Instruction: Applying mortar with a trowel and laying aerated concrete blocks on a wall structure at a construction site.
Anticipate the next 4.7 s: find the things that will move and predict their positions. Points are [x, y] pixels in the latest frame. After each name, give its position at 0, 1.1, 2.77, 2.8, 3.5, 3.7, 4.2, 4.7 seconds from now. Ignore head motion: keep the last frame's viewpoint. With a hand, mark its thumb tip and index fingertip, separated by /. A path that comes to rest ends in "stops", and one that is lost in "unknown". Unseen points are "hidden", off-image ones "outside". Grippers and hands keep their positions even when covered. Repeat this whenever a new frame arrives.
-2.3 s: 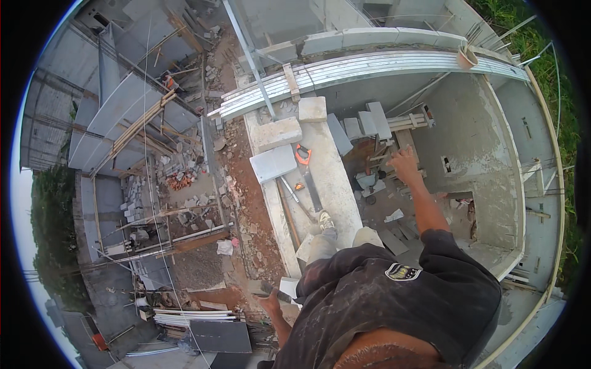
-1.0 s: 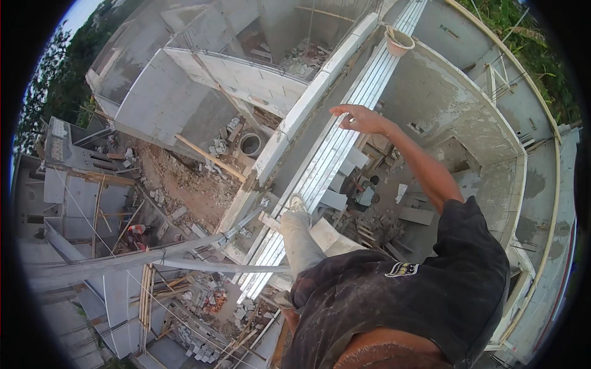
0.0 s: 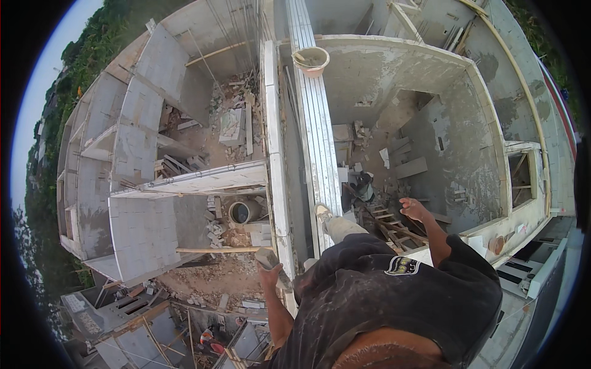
small cut aerated concrete block: [268, 260] [241, 124] [257, 125] [256, 124] [264, 27] [273, 20] [284, 23] [261, 36]
mortar bucket with yellow handle: [311, 61] [311, 61] [313, 62] [313, 61] [311, 25] [310, 22] [300, 16] [301, 19]
left hand: [281, 265]/[259, 258] [253, 127]/[236, 124] [269, 120]/[246, 131] [268, 118]/[245, 129] [271, 26]/[254, 28] [277, 15]/[267, 26] [283, 19]/[289, 27] [267, 37]/[259, 37]
right hand: [402, 212]/[402, 201] [380, 123]/[382, 119] [312, 59]/[319, 64] [312, 57]/[319, 62] [308, 18]/[317, 23] [309, 14]/[317, 19] [302, 7]/[306, 10] [303, 12]/[309, 15]

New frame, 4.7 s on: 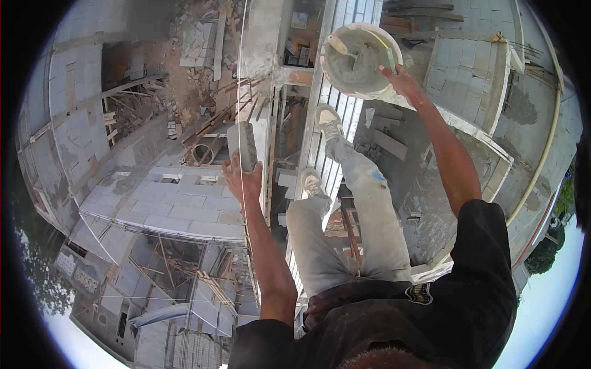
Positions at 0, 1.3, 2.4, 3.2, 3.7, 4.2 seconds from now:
small cut aerated concrete block: [242, 148] [255, 104] [257, 107] [223, 153] [293, 145] [335, 77]
trowel with wooden handle: [344, 50] [344, 50] [344, 50] [347, 57] [365, 64] [403, 68]
left hand: [259, 165]/[236, 151] [260, 108]/[253, 103] [264, 108]/[251, 100] [225, 182]/[227, 164] [285, 181]/[303, 144] [335, 94]/[324, 68]
right hand: [381, 65]/[389, 69] [371, 59]/[369, 61] [372, 56]/[371, 54] [347, 51]/[340, 38] [376, 66]/[378, 61] [430, 84]/[424, 73]

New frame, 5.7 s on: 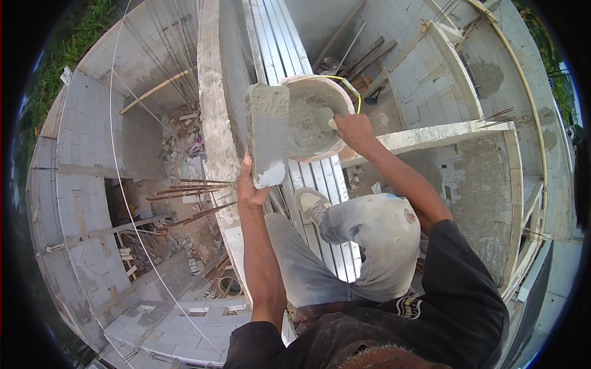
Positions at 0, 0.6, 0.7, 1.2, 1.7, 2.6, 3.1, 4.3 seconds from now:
small cut aerated concrete block: [269, 135] [243, 131] [244, 131] [260, 115] [285, 106] [268, 105] [282, 113] [304, 118]
trowel with wooden handle: [326, 120] [308, 130] [310, 131] [333, 116] [329, 97] [359, 115] [357, 104] [331, 91]
left hand: [247, 157]/[256, 143] [256, 153]/[238, 132] [255, 151]/[238, 131] [275, 135]/[256, 111] [302, 124]/[284, 98] [284, 126]/[267, 100] [307, 143]/[273, 113] [326, 150]/[288, 111]
right hand: [341, 130]/[343, 123] [322, 142]/[326, 130] [324, 144]/[327, 133] [369, 144]/[371, 130] [381, 145]/[386, 123] [411, 167]/[416, 146] [420, 130]/[413, 119] [384, 133]/[378, 123]

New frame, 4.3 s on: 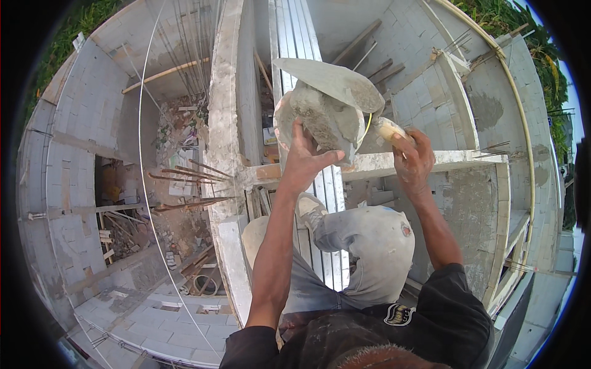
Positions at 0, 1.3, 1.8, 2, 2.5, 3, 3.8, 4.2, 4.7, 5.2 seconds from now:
small cut aerated concrete block: [325, 120] [194, 228] [199, 228] [203, 221] [215, 212] [215, 212] [227, 207] [230, 206] [228, 211] [232, 208]
trowel with wooden handle: [356, 99] [334, 132] stops
left hand: [343, 154]/[308, 111] [202, 259]/[180, 239] [193, 251]/[184, 233] [197, 238]/[190, 221] [214, 220]/[203, 215] [216, 223]/[205, 215] [236, 211]/[220, 204] [238, 213]/[225, 206] [229, 222]/[223, 206] [236, 216]/[229, 201]
right hand: [395, 147]/[395, 136] [348, 128]/[345, 110] [353, 140]/[350, 124] [353, 142]/[350, 125] [350, 147]/[348, 132] [349, 148]/[346, 131] [347, 149]/[346, 134] [346, 150]/[345, 134] [342, 151]/[342, 136] [340, 151]/[339, 136]

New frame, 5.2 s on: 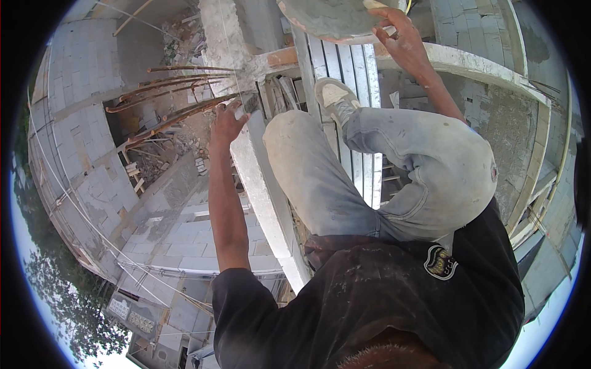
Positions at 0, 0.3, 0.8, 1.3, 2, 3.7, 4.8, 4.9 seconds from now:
right hand: [375, 28]/[372, 10] [383, 30]/[377, 12] [380, 29]/[374, 11] [379, 29]/[375, 11] [378, 31]/[371, 12] [368, 30]/[363, 11] stops

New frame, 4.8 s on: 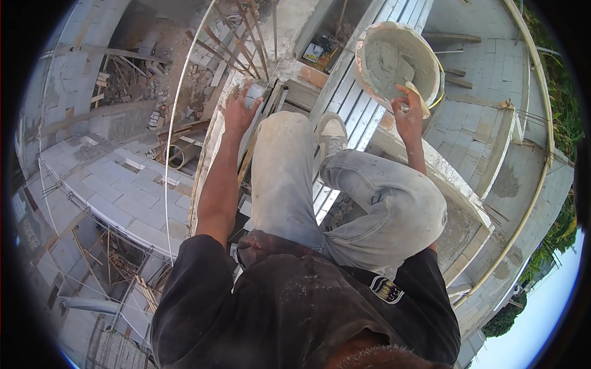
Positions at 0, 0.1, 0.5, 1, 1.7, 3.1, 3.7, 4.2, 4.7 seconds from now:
trowel with wooden handle: [408, 83] [409, 83] [409, 83] [409, 83] [407, 83] [433, 89] stops
left hand: [263, 99]/[252, 79] [261, 99]/[251, 79] [257, 96]/[249, 78] [258, 96]/[249, 79] [260, 97]/[254, 80] [273, 152]/[264, 130] [269, 154]/[245, 127] [273, 181]/[248, 157] [284, 253]/[255, 223]
right hand: [393, 102]/[399, 87] [394, 103]/[399, 87] [395, 104]/[400, 90] [393, 101]/[399, 87] [394, 105]/[399, 90] [435, 175]/[434, 134] [430, 160]/[437, 136] [433, 81]/[437, 85] [428, 83]/[426, 81]

